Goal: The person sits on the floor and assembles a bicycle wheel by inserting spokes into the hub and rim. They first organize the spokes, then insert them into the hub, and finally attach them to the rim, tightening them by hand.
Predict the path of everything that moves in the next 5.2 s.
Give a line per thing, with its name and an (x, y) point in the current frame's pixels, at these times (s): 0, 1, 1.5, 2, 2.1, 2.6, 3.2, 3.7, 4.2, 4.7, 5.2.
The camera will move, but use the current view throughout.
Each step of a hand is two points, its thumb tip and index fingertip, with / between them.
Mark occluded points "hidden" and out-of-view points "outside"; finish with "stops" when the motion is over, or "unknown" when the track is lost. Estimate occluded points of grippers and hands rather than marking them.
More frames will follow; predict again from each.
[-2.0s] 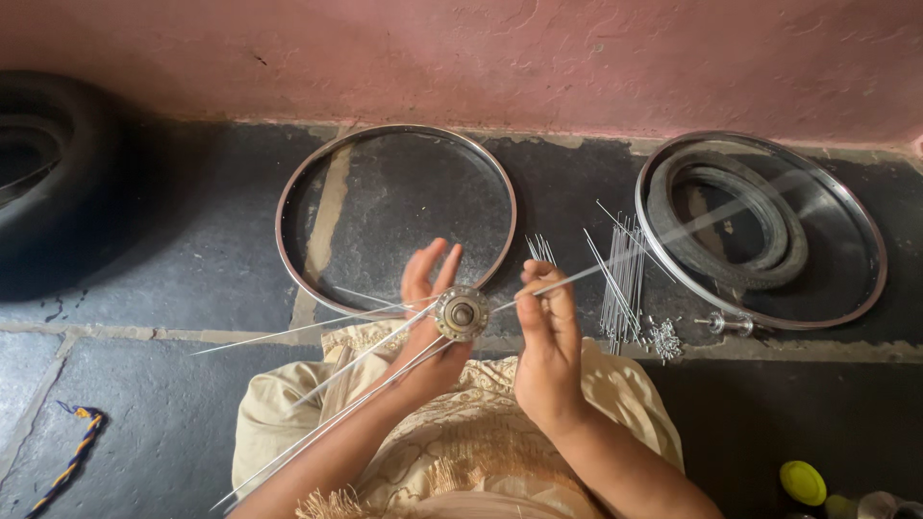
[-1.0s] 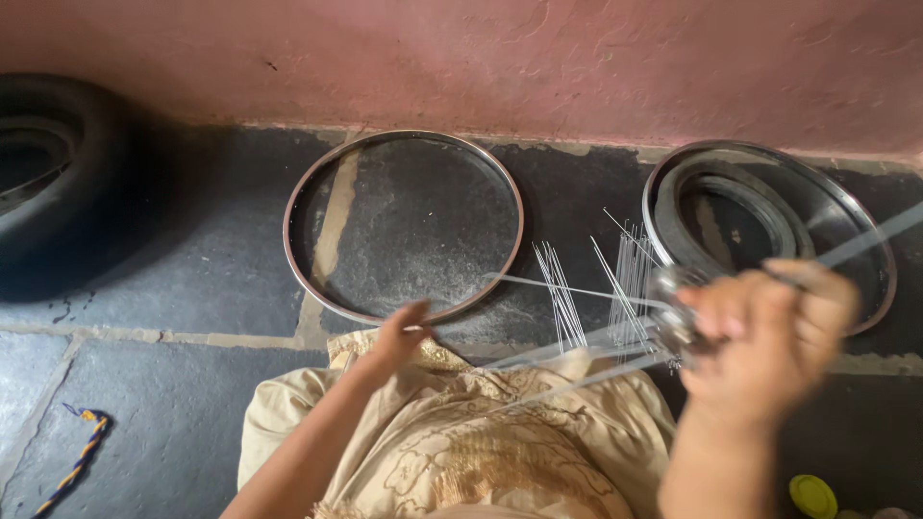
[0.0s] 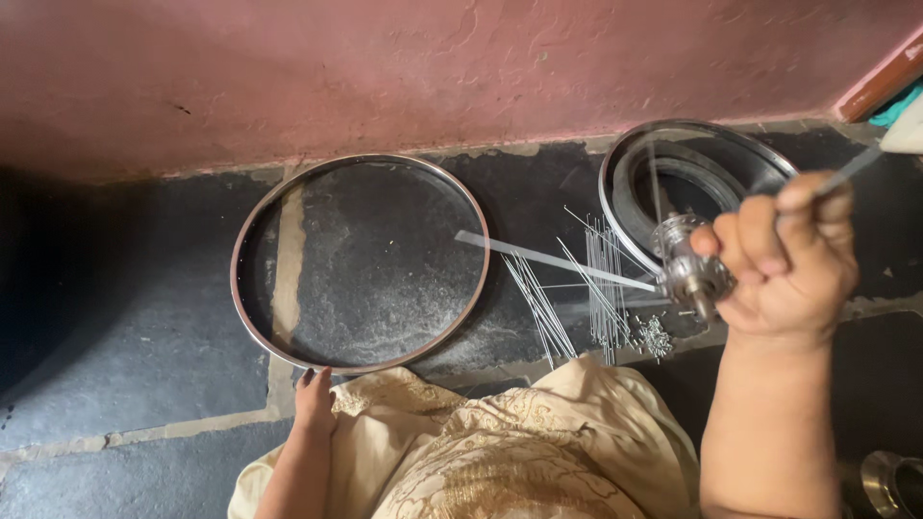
metal wheel hub with spokes: (689, 267) (852, 373) (860, 374) (867, 374) (868, 374) (664, 260) (636, 291) (598, 295) (598, 300) (613, 303) (605, 305)
silver bicycle rim: (361, 264) (364, 261) (364, 267) (353, 270) (342, 263) (388, 220) (421, 250) (447, 263) (436, 260) (437, 249) (441, 256)
left hand: (330, 360)/(313, 358) (342, 335)/(321, 336) (311, 348)/(318, 352) (299, 336)/(271, 336) (285, 319)/(251, 318) (405, 322)/(365, 294) (440, 235)/(388, 167) (495, 358)/(441, 282) (483, 374)/(438, 305) (422, 288)/(429, 248) (434, 296)/(437, 250)
right hand: (810, 214)/(792, 228) outside unknown

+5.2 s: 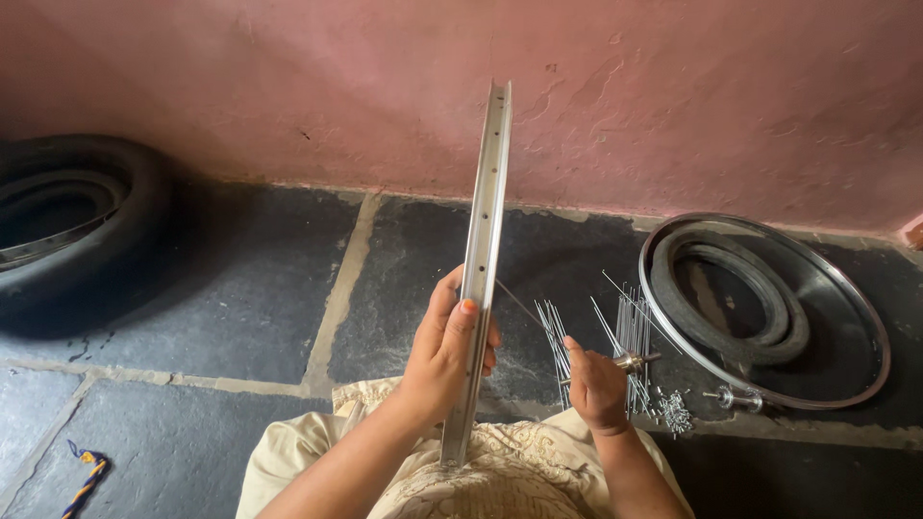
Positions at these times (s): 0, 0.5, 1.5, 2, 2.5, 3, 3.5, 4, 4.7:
metal wheel hub with spokes: (625, 363) (615, 362) (588, 365) (530, 359) (463, 352) (471, 366) (462, 373) (464, 370) (470, 378)
silver bicycle rim: (479, 274) (467, 272) (459, 270) (468, 260) (451, 235) (462, 242) (449, 238) (453, 237) (467, 239)
left hand: (466, 302)/(477, 269) (454, 305)/(467, 270) (433, 301)/(460, 272) (484, 294)/(479, 268) (453, 296)/(454, 293) (464, 332)/(470, 331) (446, 343)/(446, 343) (449, 346)/(450, 346) (469, 339)/(470, 340)
right hand: (575, 354)/(569, 339) (563, 357)/(559, 341) (540, 363)/(535, 345) (486, 326)/(486, 293) (549, 356)/(550, 335) (616, 381)/(631, 376) (641, 397)/(644, 396) (636, 387)/(649, 392) (688, 410)/(678, 427)

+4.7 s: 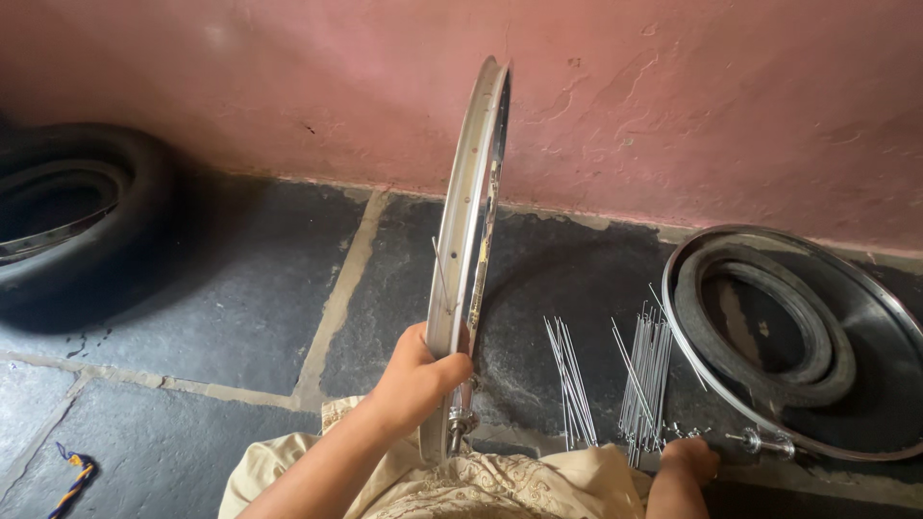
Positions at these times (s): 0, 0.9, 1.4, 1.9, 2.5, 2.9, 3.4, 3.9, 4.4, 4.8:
metal wheel hub with spokes: (461, 411) (485, 425) (486, 423) (487, 427) (489, 431) (487, 431) (491, 433) (493, 439) stops
silver bicycle rim: (467, 257) (465, 263) (460, 260) (464, 267) (472, 268) (470, 269) (476, 267) (481, 270) stops
small silver spoke nipple: hidden hidden (423, 262) hidden hidden hidden hidden (442, 281) (444, 288) (444, 294)
left hand: (464, 367)/(464, 369) (476, 365)/(474, 364) (480, 365)/(474, 365) (482, 368)/(476, 371) (486, 373)/(478, 378) (485, 373)/(477, 377) (489, 377)/(480, 379) (491, 384)/(479, 388) stops
right hand: (707, 438)/(695, 455) (504, 284)/(501, 271) (435, 257)/(414, 251) (428, 267)/(406, 262) (428, 274)/(419, 265) (428, 278)/(418, 269) (424, 282)/(437, 274) (444, 294)/(444, 249) (439, 296)/(476, 232) (433, 307)/(483, 239)

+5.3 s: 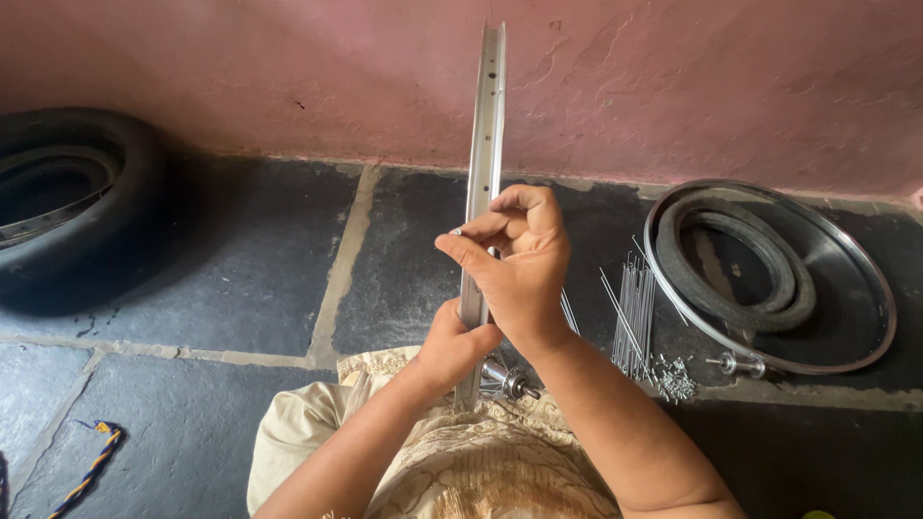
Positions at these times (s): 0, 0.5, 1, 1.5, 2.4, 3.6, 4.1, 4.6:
metal wheel hub with spokes: (505, 376) (495, 343) (494, 295) (486, 313) (505, 271) (473, 191) (485, 209) (506, 260)
silver bicycle rim: (483, 216) (464, 219) (476, 234) (466, 228) (480, 198) (461, 200) (461, 239) (471, 243)
small silver spoke nipple: (456, 232) (414, 141) (454, 130) (441, 135) hidden hidden hidden hidden
left hand: (496, 332)/(506, 325) (480, 289)/(500, 271) (495, 263)/(516, 228) (488, 266)/(507, 236) (488, 243)/(470, 190) (481, 107)/(463, 80) (466, 233)/(468, 179) (469, 336)/(474, 268)
right hand: (444, 240)/(494, 206) (527, 286)/(550, 244) (514, 337)/(517, 327) (499, 336)/(500, 323) (491, 327)/(489, 330) (489, 314)/(482, 319) (475, 307)/(470, 306) (505, 273)/(497, 275)

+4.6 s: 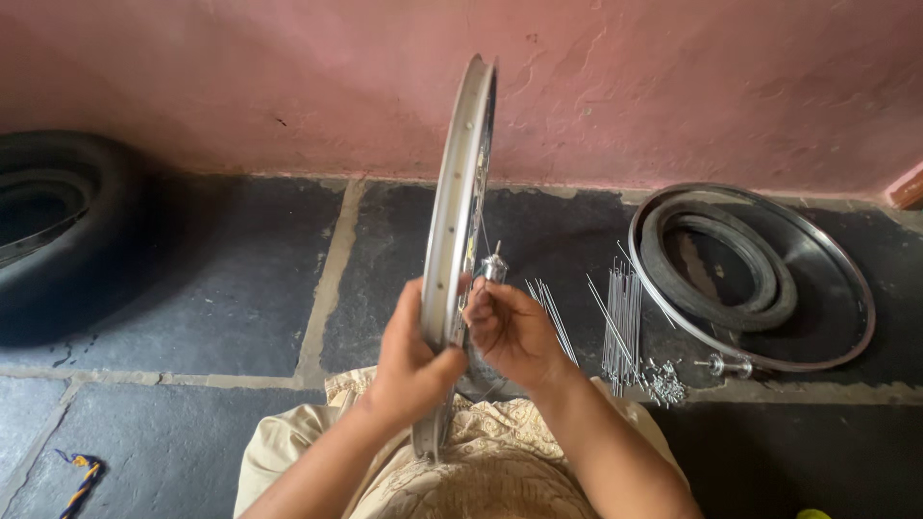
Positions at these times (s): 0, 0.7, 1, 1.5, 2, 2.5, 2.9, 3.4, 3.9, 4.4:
metal wheel hub with spokes: (492, 271) (498, 267) (504, 264) (482, 287) (444, 287) (447, 290) (463, 281) (465, 277) (480, 277) (499, 282)
silver bicycle rim: (456, 257) (481, 216) (492, 219) (463, 213) (439, 237) (416, 238) (430, 235) (453, 220) (463, 215) (479, 206)
small silver spoke nipple: hidden (505, 117) (517, 120) (471, 114) (443, 103) (436, 103) (430, 103) (456, 105) (471, 101) (484, 111)
left hand: (457, 350)/(459, 281) (479, 342)/(449, 320) (483, 345)/(452, 324) (470, 353)/(460, 308) (433, 362)/(438, 323) (399, 374)/(404, 339) (409, 375)/(418, 337) (446, 362)/(453, 322) (463, 350)/(466, 316) (494, 344)/(492, 311)
right hand: (491, 284)/(484, 287) (485, 296)/(475, 306) (488, 305)/(470, 310) (478, 317)/(459, 319) (606, 356)/(612, 349) (600, 367)/(609, 343) (641, 346)/(647, 353) (652, 354)/(650, 371) (617, 325)/(621, 322) (477, 338)/(474, 321)

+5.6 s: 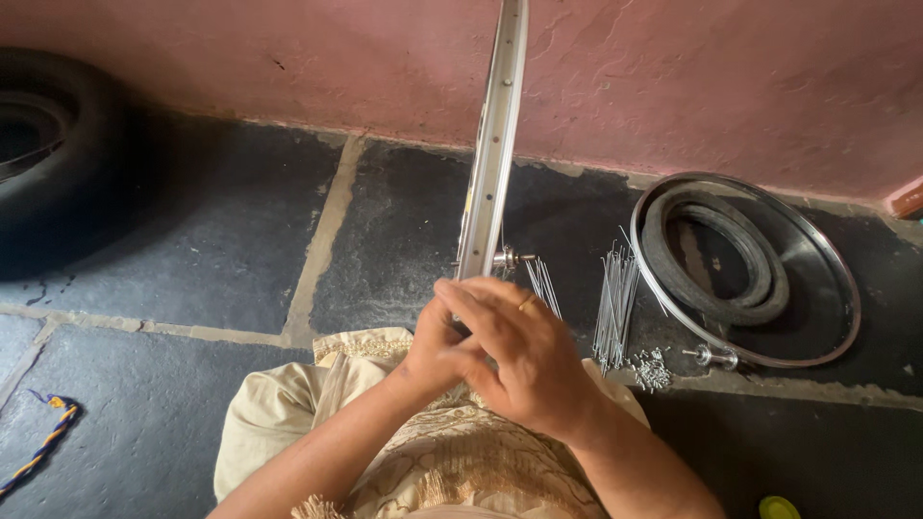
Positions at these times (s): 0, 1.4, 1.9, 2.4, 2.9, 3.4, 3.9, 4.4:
metal wheel hub with spokes: (505, 258) (505, 262) (496, 261) (497, 262) (501, 268) (496, 269) (494, 271) (498, 231)
silver bicycle rim: (490, 173) (488, 185) (476, 184) (474, 183) (484, 188) (478, 188) (474, 184) (485, 177)
small silver spoke nipple: (508, 82) (506, 90) (493, 86) (492, 92) (502, 99) (495, 100) (491, 100) hidden
small silver spoke nipple: hidden (458, 331) (438, 329) (435, 335) (442, 344) (437, 343) (433, 343) hidden
left hand: (504, 328)/(503, 300) (488, 342)/(492, 310) (475, 340)/(480, 305) (470, 345)/(479, 311) (476, 352)/(484, 316) (472, 352)/(481, 320) (469, 353)/(478, 322) (489, 243)/(483, 199)
right hand: (444, 347)/(452, 289) (451, 334)/(489, 303) (520, 299)/(538, 285) (500, 296)/(508, 280) (502, 294)/(506, 281) (495, 293)/(506, 277) (484, 293)/(488, 282) (468, 290)/(464, 292)

